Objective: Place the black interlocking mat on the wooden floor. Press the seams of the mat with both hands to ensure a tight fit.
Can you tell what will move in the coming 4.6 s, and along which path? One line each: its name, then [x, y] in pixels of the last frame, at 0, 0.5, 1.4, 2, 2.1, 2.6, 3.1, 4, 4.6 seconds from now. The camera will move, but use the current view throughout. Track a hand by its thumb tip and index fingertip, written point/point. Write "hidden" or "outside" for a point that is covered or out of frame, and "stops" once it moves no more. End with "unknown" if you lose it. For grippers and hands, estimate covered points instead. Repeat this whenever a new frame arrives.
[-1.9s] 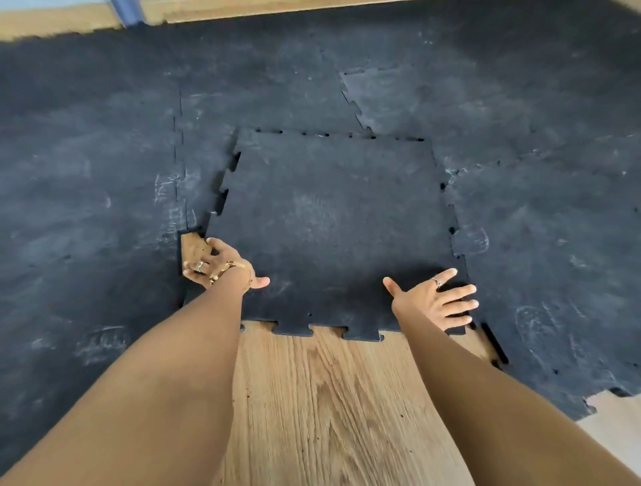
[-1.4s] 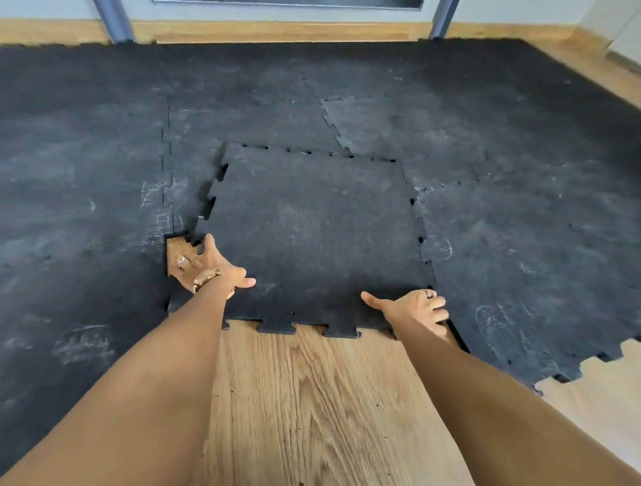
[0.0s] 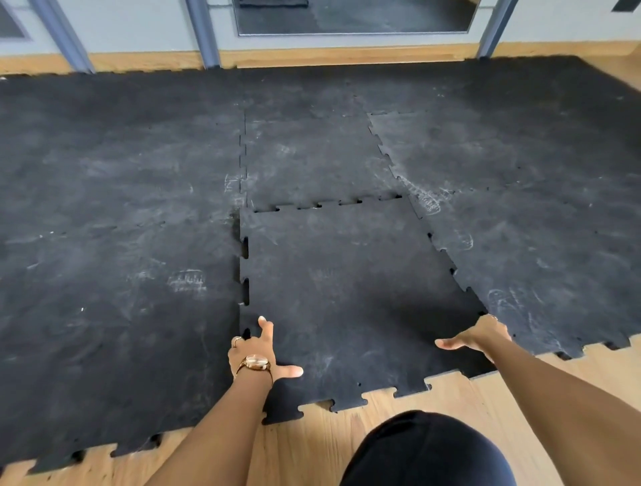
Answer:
black interlocking mat tile: [346, 291] [342, 290] [338, 287] [319, 301] stops
left hand: [302, 367]/[262, 316] [300, 368]/[259, 321] [362, 322]/[334, 295] [382, 264]/[350, 265] [381, 263]/[348, 265] [381, 262]/[356, 252] [368, 241]/[340, 244] [378, 215]/[351, 211] [377, 215]/[350, 210]
right hand: [436, 346]/[485, 327] [444, 350]/[479, 342] [455, 297]/[481, 307] [478, 268]/[498, 275] [477, 268]/[497, 275] [473, 271]/[492, 279] [488, 253]/[497, 263] [453, 234]/[473, 242] [438, 199]/[457, 210]

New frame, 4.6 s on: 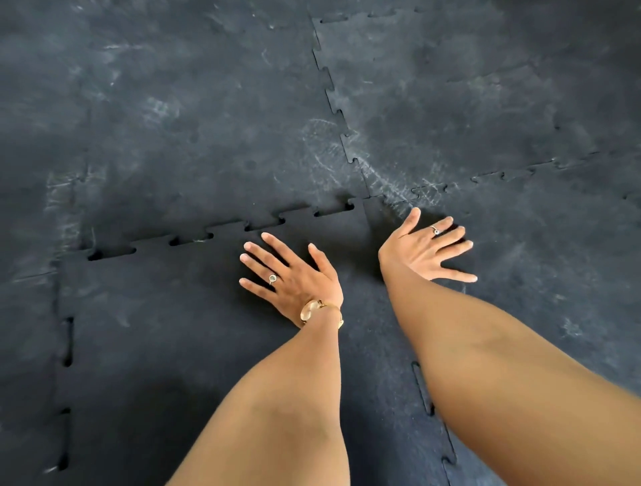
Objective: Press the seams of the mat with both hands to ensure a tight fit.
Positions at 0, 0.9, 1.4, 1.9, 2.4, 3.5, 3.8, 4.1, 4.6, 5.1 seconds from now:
left hand: [310, 249]/[264, 241] [310, 248]/[265, 242] [302, 244]/[267, 242] [318, 166]/[295, 138] [322, 163]/[305, 133] [230, 164]/[206, 142] [171, 167]/[175, 154] [167, 182]/[144, 156] [158, 178]/[132, 153] [103, 198]/[74, 172]
right hand: [417, 212]/[448, 224] [337, 144]/[366, 120] [314, 161]/[326, 134] [354, 147]/[364, 122] [362, 150]/[379, 140] [265, 160]/[288, 149] [262, 162]/[285, 149] [260, 163]/[285, 150] [200, 175]/[226, 159] [190, 183]/[223, 164]

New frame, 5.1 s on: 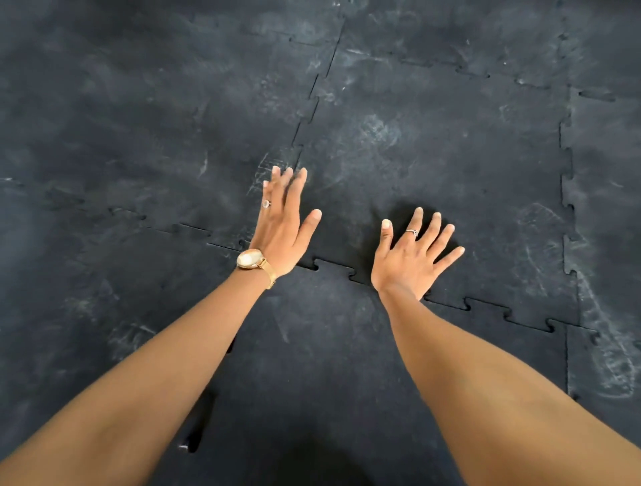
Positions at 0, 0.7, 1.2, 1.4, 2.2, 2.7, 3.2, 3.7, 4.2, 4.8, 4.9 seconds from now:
left hand: [314, 208]/[300, 173] [310, 208]/[294, 170] [293, 270]/[274, 224] [297, 277]/[283, 228] [286, 285]/[268, 246] [266, 406]/[246, 351] [252, 409]/[253, 362] outside/[229, 458] outside/[230, 453] outside outside
right hand: [390, 223]/[424, 213] [333, 240]/[369, 227] [335, 240]/[368, 227] [334, 242]/[368, 226] [311, 336]/[349, 310] [311, 338]/[349, 311] [303, 365]/[335, 332] outside/[312, 443] outside/[313, 442] outside/[308, 480] outside/[309, 478]

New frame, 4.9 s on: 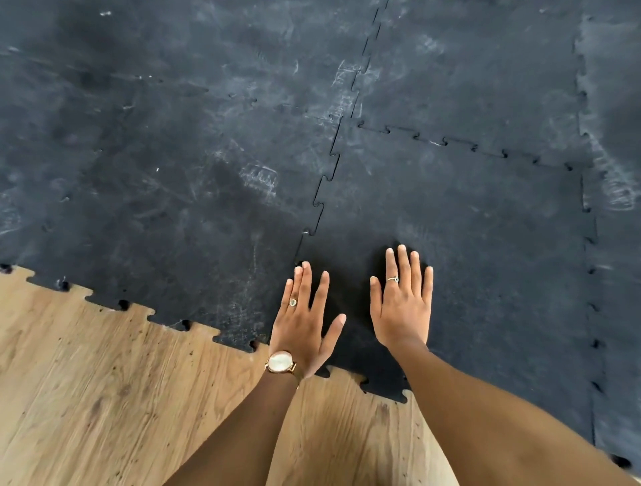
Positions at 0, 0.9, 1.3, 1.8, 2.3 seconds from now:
left hand: [340, 311]/[321, 274] [348, 315]/[323, 270] [334, 302]/[307, 274] [330, 351]/[306, 315] [335, 331]/[305, 318]

